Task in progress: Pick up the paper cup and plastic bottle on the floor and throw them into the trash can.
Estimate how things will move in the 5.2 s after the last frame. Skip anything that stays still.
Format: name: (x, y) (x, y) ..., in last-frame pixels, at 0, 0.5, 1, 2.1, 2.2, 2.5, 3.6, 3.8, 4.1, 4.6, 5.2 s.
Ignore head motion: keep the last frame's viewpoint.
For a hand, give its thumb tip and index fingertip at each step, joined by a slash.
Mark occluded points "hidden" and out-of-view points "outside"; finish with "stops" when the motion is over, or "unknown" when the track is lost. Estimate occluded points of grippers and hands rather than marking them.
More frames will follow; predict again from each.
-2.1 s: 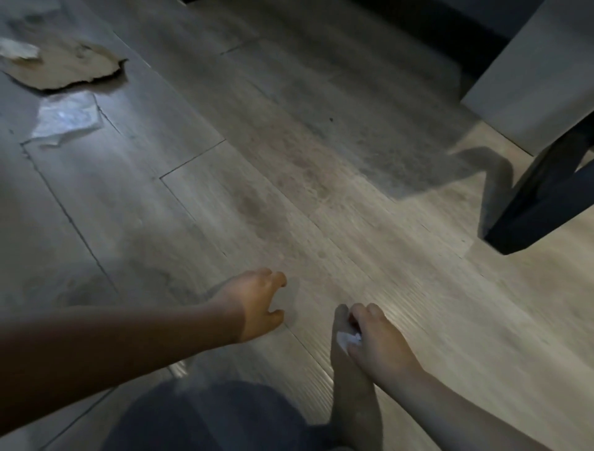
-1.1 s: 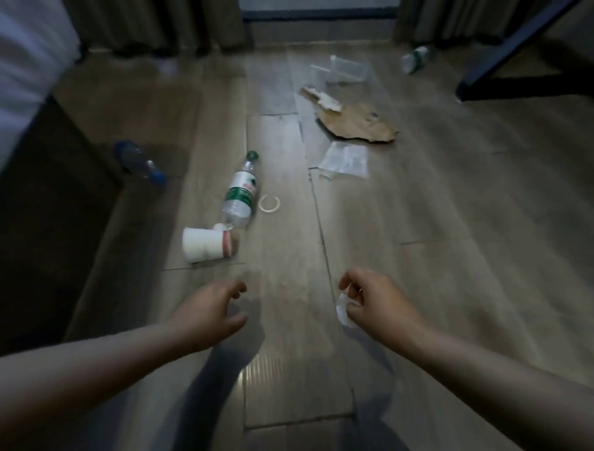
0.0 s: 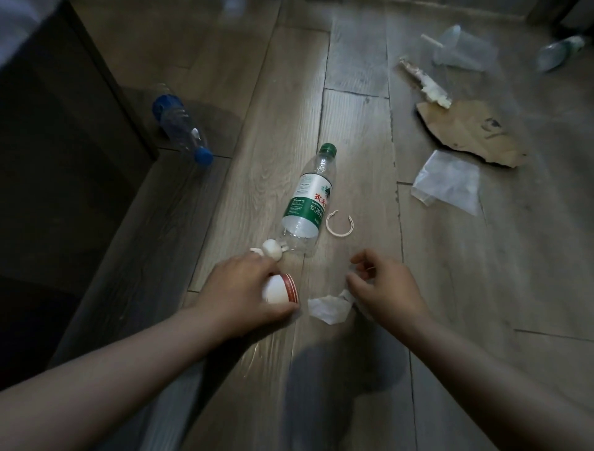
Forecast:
white paper cup with red band: (277, 291) (272, 292) (281, 327) (301, 355) (301, 354) (277, 340) (237, 316) (243, 322) (236, 335) (460, 348) outside
clear bottle with green label: (309, 200) (309, 200) (309, 200) (309, 200) (309, 200) (309, 200) (309, 200) (326, 252) (343, 286) outside outside
small white crumpled scrap: (331, 308) (331, 308) (326, 326) hidden hidden hidden hidden hidden hidden hidden hidden
white plastic ring: (340, 224) (344, 233) (345, 308) (325, 319) (324, 318) (294, 295) (250, 264) (254, 269) (248, 280) (570, 247) hidden
left hand: (301, 305)/(281, 273) (297, 305)/(277, 266) (319, 323)/(288, 261) (347, 368)/(328, 331) (346, 367)/(325, 328) (317, 337)/(296, 324) (270, 298)/(254, 295) (277, 304)/(261, 297) (270, 315)/(253, 315) outside/(573, 338) unknown
right hand: (349, 271)/(350, 258) (353, 257)/(347, 238) (350, 339)/(341, 314) (437, 396)/(428, 348) (435, 393)/(430, 343) (416, 379)/(411, 331) (325, 291)/(370, 250) (297, 272)/(358, 251) (326, 319)/(341, 311) outside unknown

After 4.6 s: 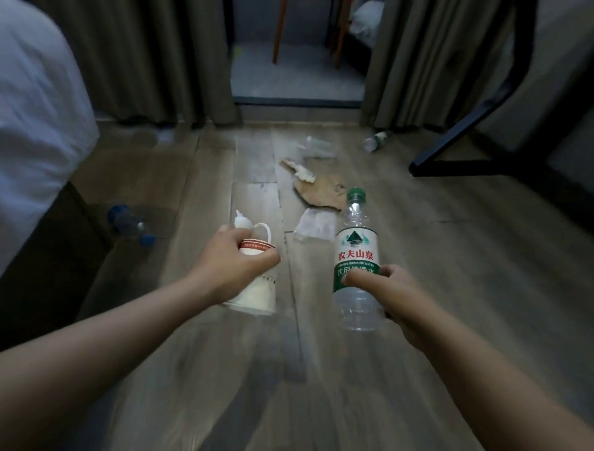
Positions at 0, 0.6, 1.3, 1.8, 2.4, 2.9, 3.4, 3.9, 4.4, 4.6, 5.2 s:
white paper cup with red band: (254, 281) (404, 256) (376, 335) (292, 418) (275, 377) (325, 403) (329, 426) (332, 428) (333, 430) (331, 433) (357, 391)
clear bottle with green label: (357, 260) (480, 271) (493, 352) (382, 383) (319, 376) (398, 383) (409, 398) (415, 392) (416, 395) (415, 395) (478, 381)
white plastic ring: (262, 232) (401, 201) (365, 273) (286, 340) (265, 315) (326, 373) (334, 381) (339, 386) (341, 388) (339, 392) (357, 330)
left hand: (281, 251)/(265, 258) (425, 218)/(401, 226) (390, 292)/(366, 303) (309, 369)/(293, 369) (285, 342)/(272, 345) (345, 405)/(323, 398) (351, 417)/(337, 379) (351, 417)/(336, 393) (350, 418)/(341, 389) (347, 420)/(335, 402) (380, 362)/(354, 358)
right hand: (338, 284)/(356, 272) (460, 296)/(490, 283) (467, 406)/(508, 381) (363, 436)/(379, 415) (309, 421)/(326, 399) (384, 436)/(397, 418) (393, 449)/(407, 426) (399, 443)/(413, 422) (399, 444)/(414, 425) (398, 443)/(413, 425) outside/(478, 428)

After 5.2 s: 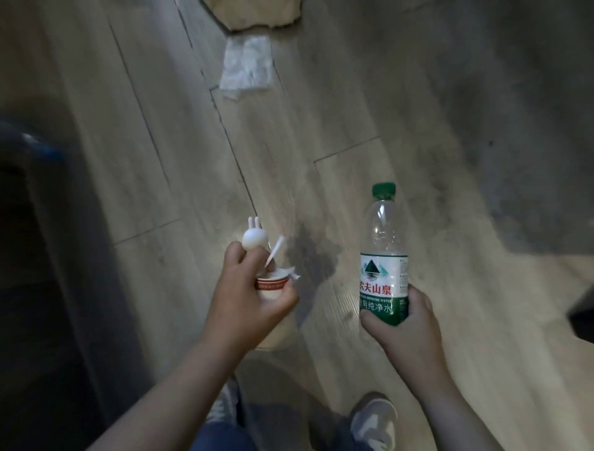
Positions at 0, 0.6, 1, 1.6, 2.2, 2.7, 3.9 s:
clear bottle with green label: (383, 265) outside hidden hidden hidden hidden hidden

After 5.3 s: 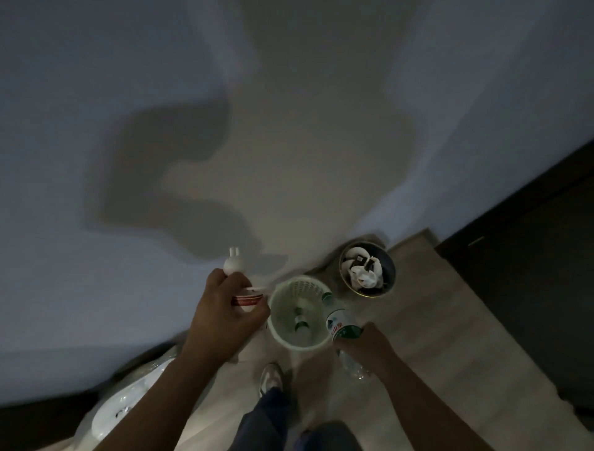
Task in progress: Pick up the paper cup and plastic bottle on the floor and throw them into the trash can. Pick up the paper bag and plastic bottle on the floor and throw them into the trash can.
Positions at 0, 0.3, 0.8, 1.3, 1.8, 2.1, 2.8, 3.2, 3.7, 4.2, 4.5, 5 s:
white paper cup with red band: (245, 305) (258, 287) (308, 267) (386, 262) (374, 272) (383, 259) hidden hidden hidden hidden hidden hidden
clear bottle with green label: (343, 330) (313, 321) (309, 322) (309, 322) (309, 322) (309, 322) hidden hidden hidden hidden hidden hidden
left hand: (266, 302)/(253, 296) (275, 286)/(261, 282) (320, 267)/(309, 261) (398, 263)/(379, 262) (385, 272)/(375, 257) (394, 271)/(382, 266) (563, 52)/(533, 30) unknown
right hand: (333, 341)/(355, 333) (312, 308)/(330, 304) (354, 290)/(361, 283) (424, 283)/(430, 277) (414, 294)/(421, 288) (417, 290)/(420, 283) (592, 70)/outside unknown

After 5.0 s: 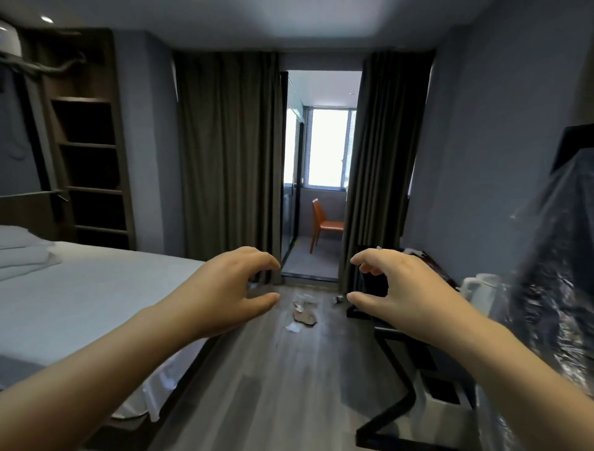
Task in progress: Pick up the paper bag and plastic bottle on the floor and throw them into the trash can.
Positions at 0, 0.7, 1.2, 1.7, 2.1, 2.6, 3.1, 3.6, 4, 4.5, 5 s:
left hand: (283, 294)/(286, 265) (265, 234)/(268, 224) (266, 227)/(267, 221) (268, 220)/(268, 217) (280, 219)/(280, 216) (287, 222)/(287, 221) (290, 231)/(291, 231) (294, 259)/(294, 260) (293, 296)/(291, 296) (295, 319)/(292, 319) (296, 324)/(294, 322)
right hand: (345, 291)/(346, 254) (297, 236)/(299, 223) (291, 226)/(292, 219) (286, 222)/(288, 217) (297, 221)/(299, 217) (300, 224)/(302, 222) (301, 235)/(303, 235) (307, 259)/(308, 260) (305, 293)/(305, 293) (303, 314)/(302, 312) (306, 313)/(305, 312)

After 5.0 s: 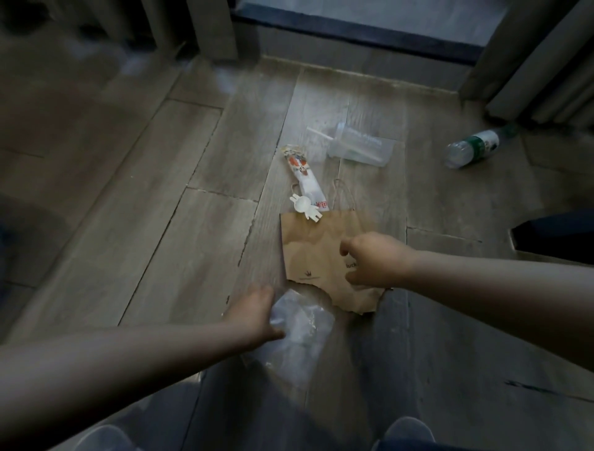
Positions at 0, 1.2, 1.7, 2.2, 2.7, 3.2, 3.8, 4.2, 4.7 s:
small clear plastic bag: (295, 335) (321, 248) (287, 273) (246, 303) (226, 297) (227, 296) (225, 298) (215, 295) (125, 294)
brown paper bag: (327, 256) (353, 262) (311, 293) (265, 330) (242, 329) (239, 331) (235, 332) (224, 331) (154, 324)
long printed snack wrapper: (305, 179) (305, 179) (305, 179) (305, 179) (275, 223) (289, 235) (286, 244) (272, 204) (221, 228)
left hand: (288, 329)/(279, 303) (308, 227)/(299, 226) (284, 252)/(264, 223) (242, 278)/(241, 252) (221, 271)/(222, 245) (220, 271)/(224, 243) (217, 273)/(223, 250) (208, 270)/(208, 251) (103, 275)/(93, 275)
right hand: (346, 270)/(341, 250) (364, 247)/(371, 226) (346, 247)/(354, 245) (286, 223)/(296, 215) (275, 242)/(280, 196) (269, 242)/(265, 227) (287, 230)/(288, 225) (273, 206)/(282, 203) (190, 216)/(191, 216)

